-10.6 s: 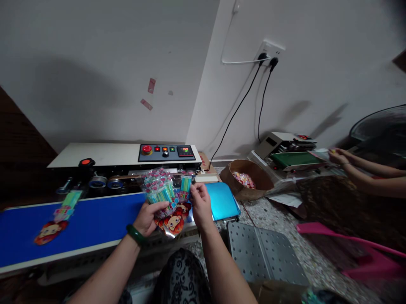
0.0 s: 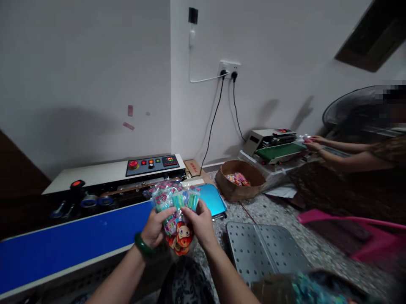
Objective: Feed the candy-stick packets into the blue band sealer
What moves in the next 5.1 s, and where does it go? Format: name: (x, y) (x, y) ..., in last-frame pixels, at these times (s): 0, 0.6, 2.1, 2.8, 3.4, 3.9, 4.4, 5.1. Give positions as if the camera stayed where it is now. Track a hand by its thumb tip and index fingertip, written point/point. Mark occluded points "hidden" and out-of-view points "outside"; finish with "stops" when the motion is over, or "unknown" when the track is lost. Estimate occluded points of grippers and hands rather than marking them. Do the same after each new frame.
bunch of candy-stick packets: (177, 215) (149, 208) (155, 210) (151, 211) (156, 210) (156, 213) (153, 212) (162, 213)
candy-stick packet: (191, 207) (193, 200) (58, 230) hidden hidden hidden hidden hidden
candy-stick packet: hidden hidden (164, 210) (187, 200) (140, 210) (78, 224) hidden hidden
candy-stick packet: hidden hidden hidden hidden hidden (183, 199) (170, 201) (170, 201)
left hand: (176, 208)/(176, 198) (154, 201)/(152, 193) (158, 201)/(153, 193) (153, 201)/(149, 194) (156, 202)/(155, 194) (158, 204)/(156, 195) (154, 202)/(153, 195) (163, 205)/(162, 198)
right hand: (183, 208)/(187, 203) (193, 194)/(196, 195) (162, 209)/(170, 208) (186, 192)/(190, 191) (170, 197)/(171, 196) (182, 193)/(187, 189) (178, 187)/(181, 187) (175, 195)/(174, 192)

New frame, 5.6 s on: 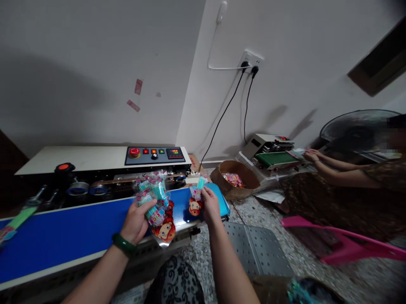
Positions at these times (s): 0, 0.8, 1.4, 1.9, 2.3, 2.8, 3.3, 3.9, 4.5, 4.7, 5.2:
bunch of candy-stick packets: (157, 207) (165, 212) (155, 209) (165, 211) (170, 211) (162, 208) (166, 211) (163, 209) (168, 219) stops
candy-stick packet: (197, 198) (135, 211) (54, 227) hidden hidden hidden hidden hidden hidden hidden hidden
candy-stick packet: hidden hidden (190, 200) (147, 207) (95, 217) (95, 217) hidden hidden hidden hidden hidden
candy-stick packet: hidden hidden hidden hidden (177, 203) (195, 199) (157, 204) (91, 214) (91, 214) hidden hidden
candy-stick packet: hidden hidden hidden hidden hidden hidden (170, 201) (196, 199) (161, 192) stops
left hand: (158, 199)/(155, 192) (165, 202)/(163, 192) (157, 198)/(154, 190) (168, 201)/(166, 193) (171, 202)/(169, 193) (163, 199)/(160, 191) (167, 201)/(164, 191) (164, 200)/(160, 190) (172, 204)/(169, 195) stops
right hand: (201, 188)/(200, 187) (175, 198)/(171, 191) (188, 190)/(191, 191) (169, 202)/(168, 197) (185, 195)/(181, 191) (195, 190)/(196, 188) (177, 192)/(176, 187) (198, 188)/(198, 186) (176, 198)/(174, 195) (183, 196)/(184, 193) (193, 186)/(191, 186)

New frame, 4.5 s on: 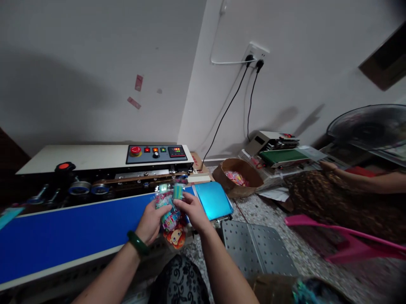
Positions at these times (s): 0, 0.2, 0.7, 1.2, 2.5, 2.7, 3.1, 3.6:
candy-stick packet: (179, 202) (187, 199) (187, 204) (188, 203) (109, 217) (109, 217) (109, 217) hidden
candy-stick packet: hidden hidden hidden hidden (195, 200) (189, 198) (155, 193) (155, 193)
candy-stick packet: hidden hidden hidden hidden hidden hidden (174, 206) (193, 198)
left hand: (174, 204)/(171, 195) (174, 204)/(172, 195) (175, 205)/(172, 195) (176, 205)/(173, 195) (169, 200)/(165, 196) (169, 198)/(165, 194) (170, 198)/(168, 194) (162, 194)/(164, 196)
right hand: (178, 198)/(176, 194) (185, 196)/(186, 193) (195, 186)/(193, 186) (193, 193)/(192, 188) (194, 188)/(198, 191) (190, 184)/(193, 186) (173, 205)/(172, 198) (191, 184)/(194, 186)

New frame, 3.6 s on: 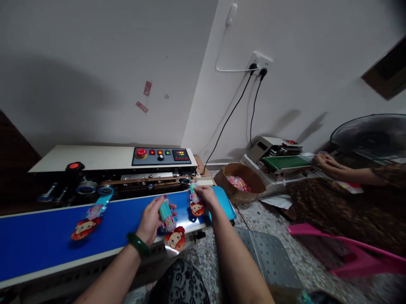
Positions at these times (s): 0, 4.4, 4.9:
right hand: (194, 187)/(197, 190) outside outside

